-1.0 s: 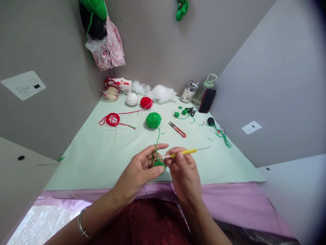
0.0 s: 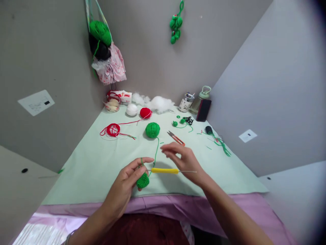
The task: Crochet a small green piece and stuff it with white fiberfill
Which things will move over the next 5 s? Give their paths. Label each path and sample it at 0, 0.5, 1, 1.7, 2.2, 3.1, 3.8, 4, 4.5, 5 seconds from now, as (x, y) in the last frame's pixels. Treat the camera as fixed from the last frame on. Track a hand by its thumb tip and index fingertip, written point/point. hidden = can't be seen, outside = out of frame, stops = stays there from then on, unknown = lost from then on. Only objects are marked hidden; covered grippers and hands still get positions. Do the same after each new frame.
yellow-handled crochet hook: (166, 171) (170, 179) (176, 189) (181, 201) (177, 197) (176, 193) (171, 170) (183, 165) (181, 173) (184, 178)
small green crochet piece: (143, 180) (145, 186) (151, 194) (157, 205) (155, 202) (154, 199) (145, 178) (155, 172) (160, 176) (161, 181)
green yarn ball: (152, 130) (151, 126) (150, 130) (151, 134) (155, 135) (154, 149) (176, 122) stops
left hand: (149, 162)/(153, 160) (152, 166)/(155, 167) (161, 176)/(162, 178) (167, 186)/(169, 189) (164, 184)/(166, 187) (164, 183)/(164, 186) (151, 161)/(152, 163) (156, 160)/(161, 157) (165, 179)/(159, 151) (164, 178)/(159, 149)
right hand: (164, 152)/(158, 150) (148, 129)/(148, 121) (154, 135)/(147, 126) (155, 135)/(148, 134) (155, 125)/(156, 121) (154, 153)/(148, 136) (162, 175)/(152, 165) (173, 165)/(167, 162) (167, 171)/(163, 168) (163, 173)/(161, 172)

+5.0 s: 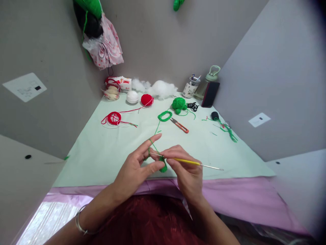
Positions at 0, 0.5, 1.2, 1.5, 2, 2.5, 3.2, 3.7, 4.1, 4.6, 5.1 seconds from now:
yellow-handled crochet hook: (187, 161) (188, 148) (178, 190) (190, 155) (194, 150) (188, 147) (195, 174) (193, 178) (190, 167) (190, 148) (195, 151)
small green crochet piece: (163, 165) (158, 159) (158, 161) (159, 160) (154, 155) (160, 161) (155, 158) (161, 163) (158, 159) (158, 165) (164, 160)
left hand: (167, 163)/(161, 134) (161, 156)/(158, 134) (163, 156)/(160, 138) (162, 155)/(161, 137) (159, 151)/(163, 140) (163, 160)/(163, 140) (160, 159)/(162, 140) (162, 157)/(164, 142) (165, 159)/(165, 142) (164, 162)/(168, 143) (164, 155)/(168, 143)
right hand: (165, 157)/(163, 156) (179, 147)/(172, 149) (165, 165)/(156, 162) (174, 153)/(166, 153) (178, 149)/(172, 149) (179, 146)/(172, 150) (171, 166)/(162, 163) (172, 165)/(165, 160) (169, 159)/(161, 157) (183, 148)/(176, 151) (180, 150)/(174, 151)

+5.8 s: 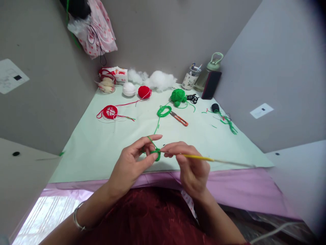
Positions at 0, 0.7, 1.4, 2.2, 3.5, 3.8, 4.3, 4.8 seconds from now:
yellow-handled crochet hook: (197, 157) (188, 156) (182, 157) (210, 157) (203, 153) (199, 148) (194, 150) (193, 154)
small green crochet piece: (156, 154) (160, 155) (158, 158) (156, 152) (160, 154) (157, 158) (162, 158) (164, 160)
left hand: (160, 153)/(161, 136) (162, 151)/(162, 136) (162, 151)/(158, 132) (162, 147)/(166, 134) (165, 149)/(158, 128) (164, 152)/(164, 136) (164, 152)/(165, 138) (165, 157)/(166, 135)
right hand: (176, 155)/(165, 153) (169, 149)/(162, 147) (163, 153)/(157, 147) (184, 152)/(177, 150) (184, 149)/(179, 148) (187, 145)/(181, 148) (178, 148)/(171, 149) (171, 153)/(166, 152)

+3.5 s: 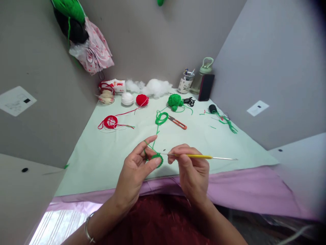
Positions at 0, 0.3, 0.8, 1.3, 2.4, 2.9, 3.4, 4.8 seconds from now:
yellow-handled crochet hook: (198, 157) (193, 151) (190, 154) (188, 158) (190, 167) (195, 154) (183, 176) (189, 170)
small green crochet piece: (158, 160) (155, 164) (160, 164) (162, 166) (153, 162) (154, 161) (157, 164) (153, 159)
left hand: (162, 155)/(155, 135) (162, 158)/(162, 142) (161, 158)/(162, 144) (162, 163)/(163, 141) (158, 160)/(158, 143) (156, 156)/(158, 141) (158, 154)/(160, 141) (155, 155)/(160, 143)
right hand: (180, 154)/(174, 153) (182, 150)/(176, 153) (174, 153)/(168, 154) (168, 159)/(163, 158) (169, 165)/(160, 160) (177, 154)/(169, 153) (165, 160)/(157, 157) (168, 161)/(160, 158)

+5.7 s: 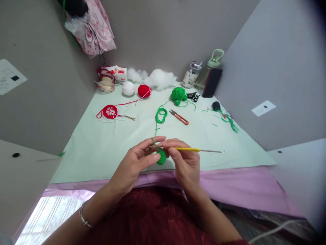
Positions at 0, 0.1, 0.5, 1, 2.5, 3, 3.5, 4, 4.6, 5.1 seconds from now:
yellow-handled crochet hook: (186, 149) (189, 144) (189, 140) (169, 182) (190, 138) (197, 165) (197, 165) (188, 147) (202, 165) (200, 171)
small green crochet piece: (161, 157) (162, 157) (157, 159) (155, 152) (159, 157) (154, 152) (154, 151) (157, 153) stops
left hand: (162, 153)/(164, 138) (162, 156)/(164, 138) (161, 157)/(162, 138) (160, 151)/(158, 133) (161, 157)/(163, 136) (160, 153)/(161, 134) (158, 147)/(160, 134) (158, 150)/(161, 135) (157, 149)/(159, 135) (160, 150)/(160, 136)
right hand: (171, 146)/(163, 146) (172, 144)/(165, 145) (179, 143)/(171, 147) (162, 162)/(151, 159) (183, 138)/(174, 143) (174, 158)/(164, 155) (174, 154)/(166, 150) (173, 146)/(166, 144) (180, 156)/(172, 151) (177, 160)/(169, 154)

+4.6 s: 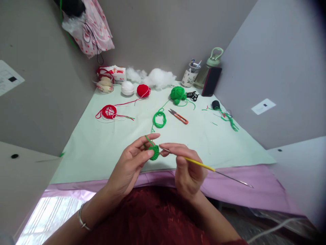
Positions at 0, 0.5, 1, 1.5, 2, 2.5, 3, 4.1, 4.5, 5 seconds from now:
yellow-handled crochet hook: (200, 164) (199, 171) (200, 166) (201, 158) (198, 150) (188, 143) (193, 140) (192, 154) (188, 142) (191, 153)
small green crochet piece: (154, 152) (155, 154) (156, 153) (156, 154) (157, 155) (162, 157) (159, 155) (157, 155) (159, 159) (163, 161)
left hand: (156, 148)/(158, 135) (159, 150)/(159, 136) (159, 150)/(159, 137) (158, 150)/(157, 135) (160, 150)/(160, 138) (164, 153)/(157, 125) (161, 151)/(156, 129) (161, 151)/(158, 129) (162, 155)/(164, 136) (164, 157)/(159, 128)
right hand: (179, 155)/(170, 151) (176, 159)/(168, 154) (177, 157)/(169, 151) (183, 154)/(174, 150) (185, 149)/(176, 146) (181, 141)/(172, 144) (185, 140)/(175, 144) (173, 150)/(165, 149) (179, 142)/(171, 146) (170, 151)/(166, 150)

